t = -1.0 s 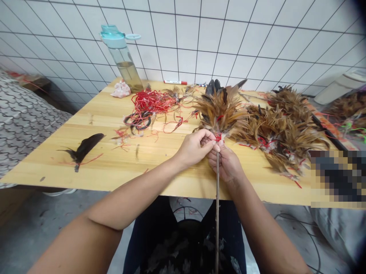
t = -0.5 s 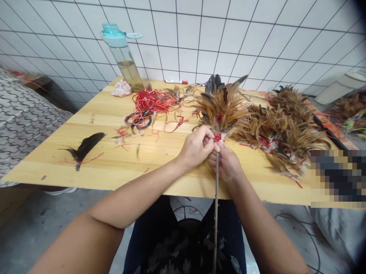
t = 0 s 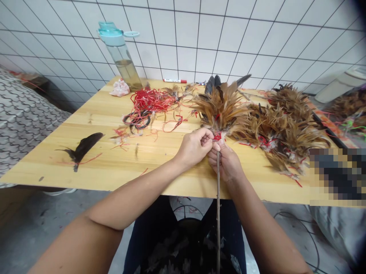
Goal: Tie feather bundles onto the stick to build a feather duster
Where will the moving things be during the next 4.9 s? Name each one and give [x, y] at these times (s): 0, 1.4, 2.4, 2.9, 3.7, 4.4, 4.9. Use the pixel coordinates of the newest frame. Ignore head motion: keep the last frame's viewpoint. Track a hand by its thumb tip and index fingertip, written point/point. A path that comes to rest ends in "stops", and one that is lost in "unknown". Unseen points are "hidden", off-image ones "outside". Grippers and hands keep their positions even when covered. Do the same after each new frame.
feather duster on a wooden stick: [218, 120] [214, 123] [214, 124] [215, 123] [224, 120] [231, 122] [217, 125]
left hand: [210, 141]/[213, 140] [210, 144]/[210, 148] [211, 146]/[213, 149] [209, 142]/[209, 144] [212, 136]/[208, 139] [204, 144]/[207, 146] [204, 135]/[207, 134]
right hand: [219, 135]/[218, 150] [213, 137]/[215, 152] [214, 138]/[216, 153] [216, 136]/[218, 152] [226, 132]/[227, 147] [234, 136]/[233, 154] [217, 135]/[218, 146]

